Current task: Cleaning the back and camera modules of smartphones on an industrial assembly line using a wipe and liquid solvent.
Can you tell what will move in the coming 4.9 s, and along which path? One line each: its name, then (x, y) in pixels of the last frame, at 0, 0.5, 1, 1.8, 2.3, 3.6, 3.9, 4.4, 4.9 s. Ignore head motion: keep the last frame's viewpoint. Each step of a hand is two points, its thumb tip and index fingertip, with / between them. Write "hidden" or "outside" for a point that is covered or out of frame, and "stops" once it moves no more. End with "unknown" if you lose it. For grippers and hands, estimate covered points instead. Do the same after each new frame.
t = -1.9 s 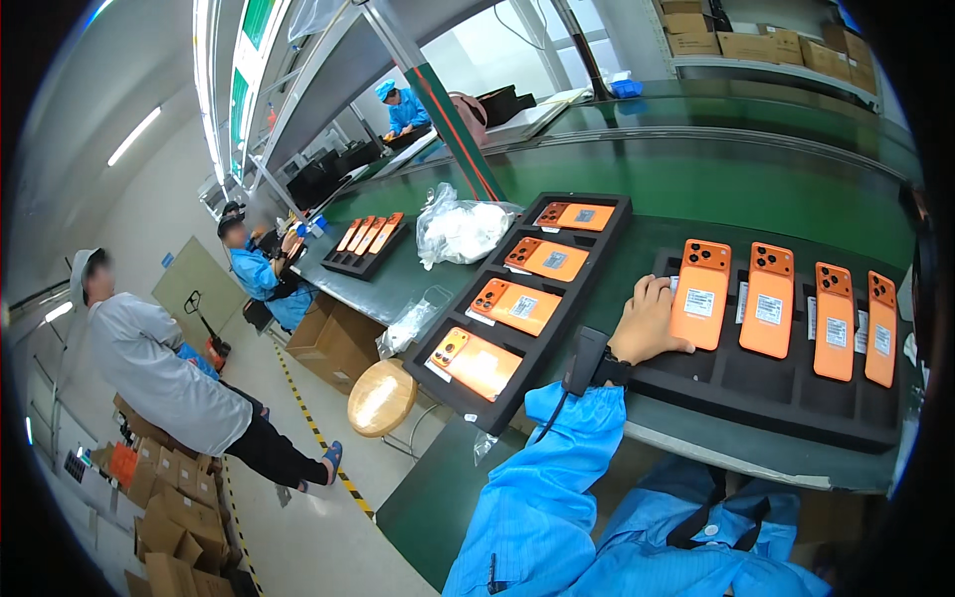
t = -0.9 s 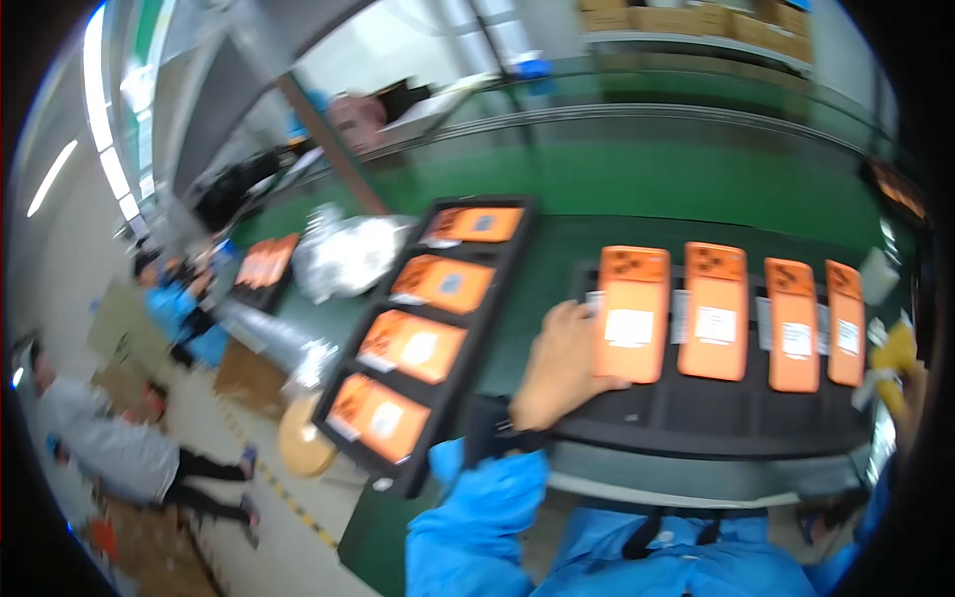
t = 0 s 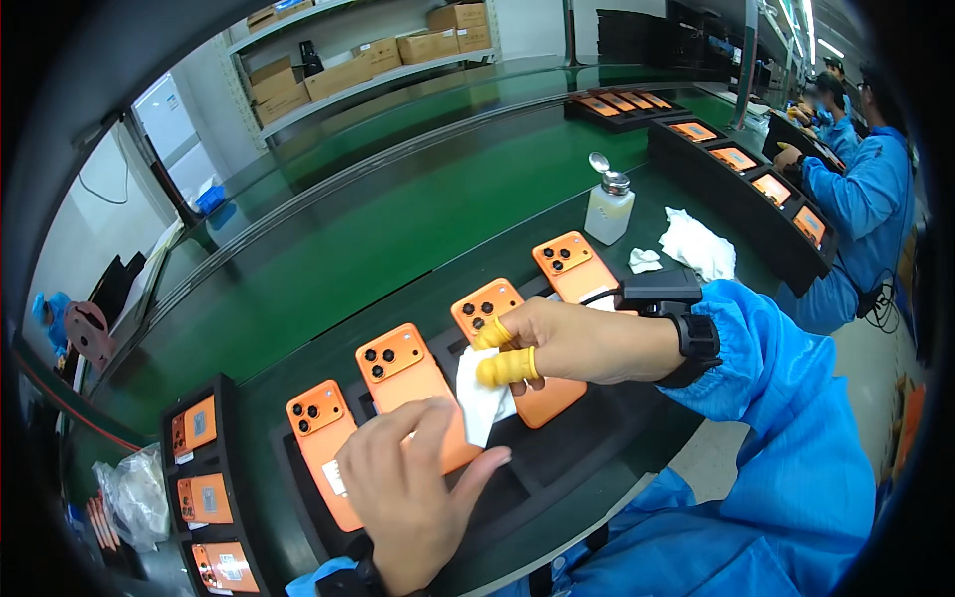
folded white wipe: (482, 396) (421, 440) (405, 438) (393, 452) (432, 463) (418, 456) (456, 491) (481, 493) (431, 274)
left hand: (494, 459)/(443, 415) (384, 436)/(387, 435) (368, 435)/(372, 435) (334, 439)/(344, 428) (405, 462)/(350, 417) (411, 474)/(395, 451) (424, 494)/(404, 464) (465, 505)/(453, 490) (445, 495)/(383, 438)
right hand: (471, 375)/(475, 383) (429, 416)/(423, 413) (426, 450)/(406, 431) (443, 475)/(422, 466) (439, 464)/(423, 461) (423, 454)/(414, 434) (475, 468)/(436, 468) (496, 503)/(473, 483) (441, 276)/(428, 259)

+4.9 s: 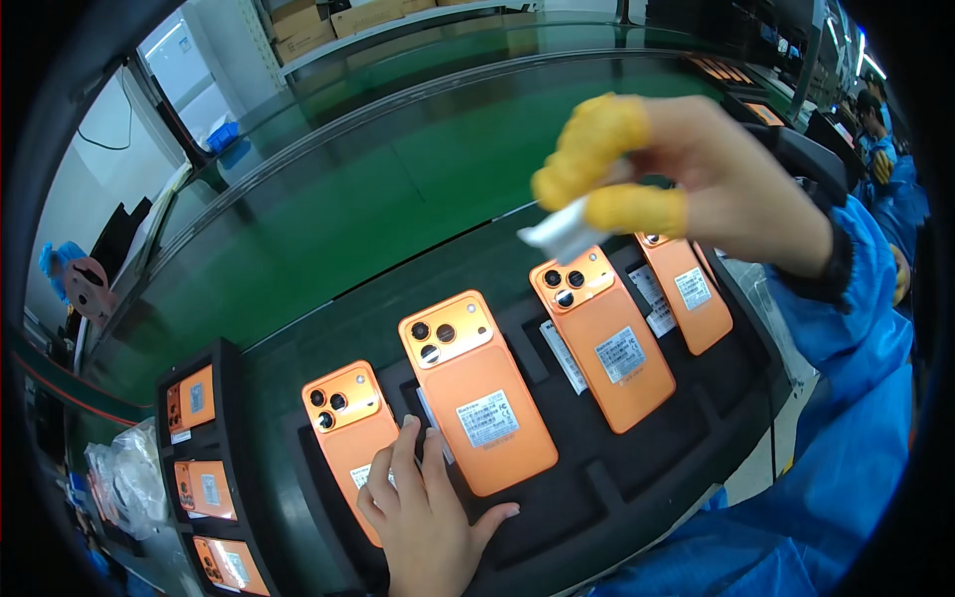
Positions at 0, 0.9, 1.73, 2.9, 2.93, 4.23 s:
folded white wipe: (564, 231) (436, 334) (446, 315) (452, 289) (444, 290) hidden
right hand: (580, 238)/(561, 208) (474, 321)/(455, 323) (462, 310)/(456, 300) (473, 291)/(462, 283) (466, 284)/(456, 277) (459, 364)/(449, 364)

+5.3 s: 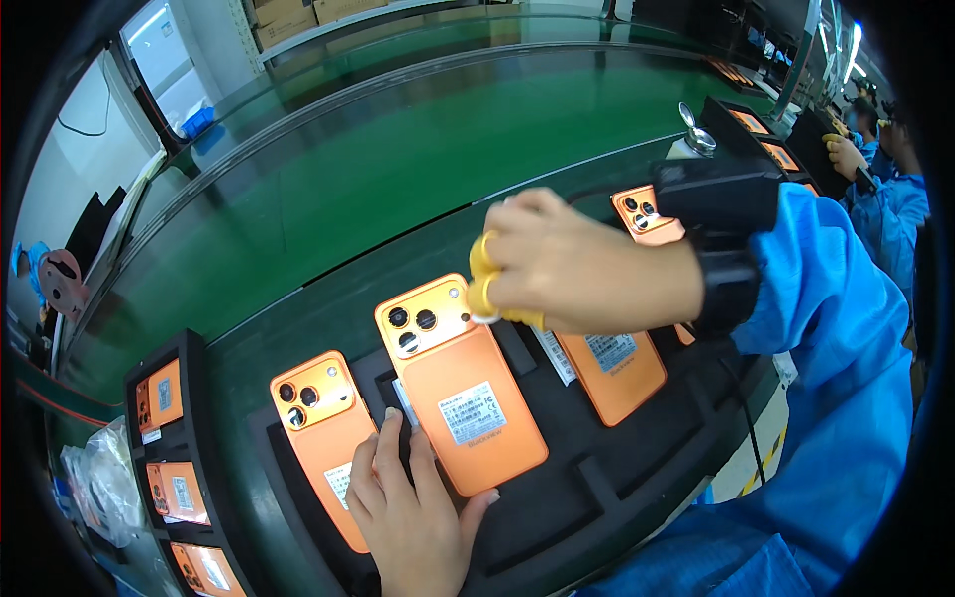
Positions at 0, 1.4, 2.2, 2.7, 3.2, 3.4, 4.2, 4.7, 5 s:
folded white wipe: (483, 318) (728, 388) (778, 317) (725, 328) (743, 295) (758, 314) (677, 411) (668, 416) (659, 421)
orange smartphone: (330, 445) (330, 445) (330, 445) (330, 445) (330, 445) (330, 445) (347, 454) (363, 437) (373, 435)
left hand: (484, 494)/(427, 437) (448, 504)/(424, 467) (448, 510)/(423, 466) (450, 522)/(424, 477) (475, 504)/(438, 461) (465, 534)/(402, 484) (417, 542)/(293, 475) (405, 532)/(316, 475) (406, 543)/(326, 476)
right hand: (513, 310)/(493, 301) (732, 390)/(730, 375) (787, 327)/(782, 309) (732, 332)/(732, 313) (756, 293)/(748, 278) (769, 314)/(763, 300) (683, 410)/(683, 403) (676, 417)/(677, 409) (664, 422)/(661, 412)

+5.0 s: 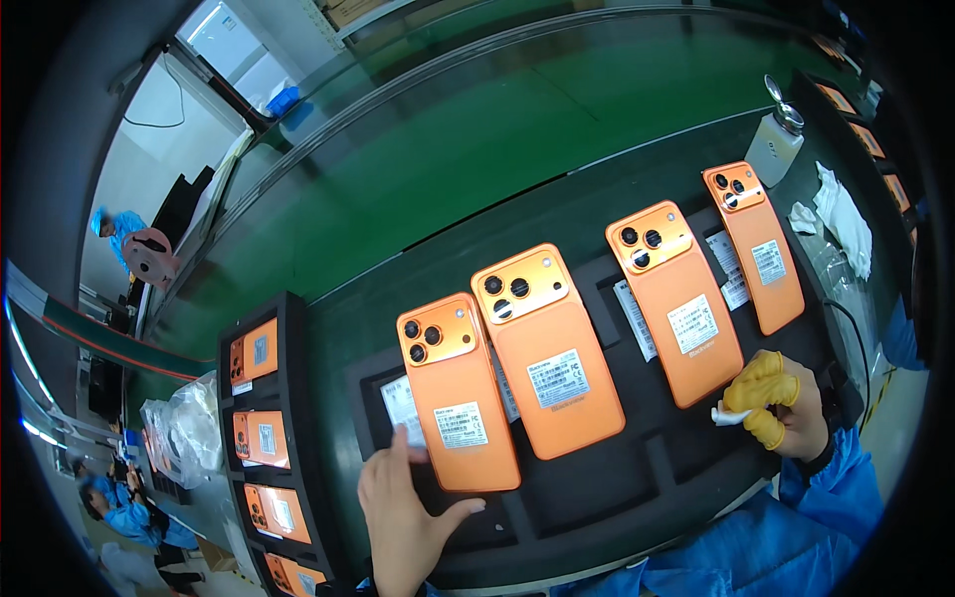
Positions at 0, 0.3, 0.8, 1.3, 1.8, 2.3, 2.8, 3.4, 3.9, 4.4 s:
folded white wipe: (730, 415) (730, 424) (736, 439) (742, 424) (736, 422) (735, 421) (830, 402) (710, 253) (474, 274) (394, 283)
orange smartphone: (457, 396) (460, 379) (420, 392) (395, 405) (389, 408) (396, 383) (420, 382) stops
left hand: (470, 502)/(405, 431) (515, 442)/(413, 375) (473, 440)/(358, 381) (464, 435)/(341, 423) (459, 437)/(337, 430) (448, 423)/(324, 382) (464, 412)/(363, 351) (491, 459)/(388, 391) (495, 461)/(395, 393) (497, 461)/(396, 393)
right hand: (735, 417)/(734, 405) (739, 427)/(734, 416) (744, 444)/(740, 428) (748, 424)/(747, 416) (743, 423)/(742, 417) (742, 425)/(745, 413) (816, 426)/(822, 395) (742, 285)/(741, 269) (370, 323)/(361, 315) (402, 278)/(389, 275)

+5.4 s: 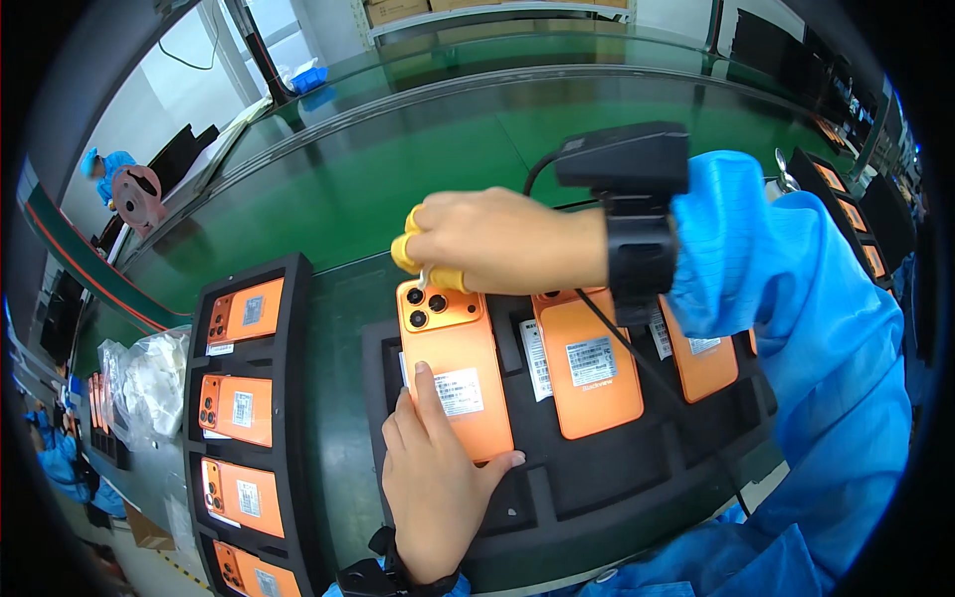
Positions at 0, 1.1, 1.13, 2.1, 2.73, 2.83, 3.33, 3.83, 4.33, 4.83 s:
folded white wipe: (422, 276) hidden hidden (713, 426) hidden (912, 298) (792, 280) (793, 229) stops
left hand: (509, 459)/(423, 370) (491, 463)/(411, 367) (487, 464)/(406, 371) (486, 459)/(414, 368) (490, 456)/(418, 373) (487, 454)/(417, 377) (712, 411)/(721, 345) (734, 386)/(746, 326) stops

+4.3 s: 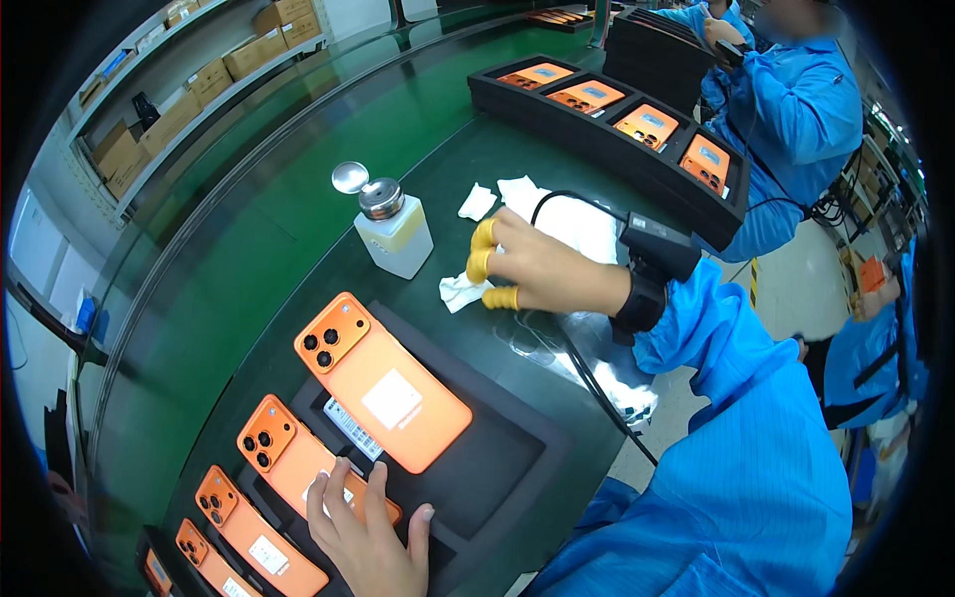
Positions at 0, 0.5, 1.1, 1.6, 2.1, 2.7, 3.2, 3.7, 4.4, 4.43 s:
crumpled white wipe: (461, 291) (464, 294) (492, 320) (538, 355) (515, 380) (564, 362) (533, 378) (515, 381) (701, 202) (682, 202)
left hand: (420, 513)/(381, 467) (418, 512)/(375, 471) (516, 379)/(451, 343) (494, 342)/(482, 352) (452, 315)/(456, 338) (541, 404)/(438, 304) (493, 422)/(481, 388) (504, 391)/(488, 393) (445, 494)/(400, 458) (434, 494)/(378, 457)
right hand: (490, 298)/(477, 277) (467, 273)/(464, 260) (494, 263)/(467, 270) (553, 282)/(518, 298) (571, 395)/(584, 313) (591, 346)/(548, 267) (584, 384)/(560, 336) (542, 374)/(530, 356) (682, 205)/(672, 175) (671, 203)/(667, 172)

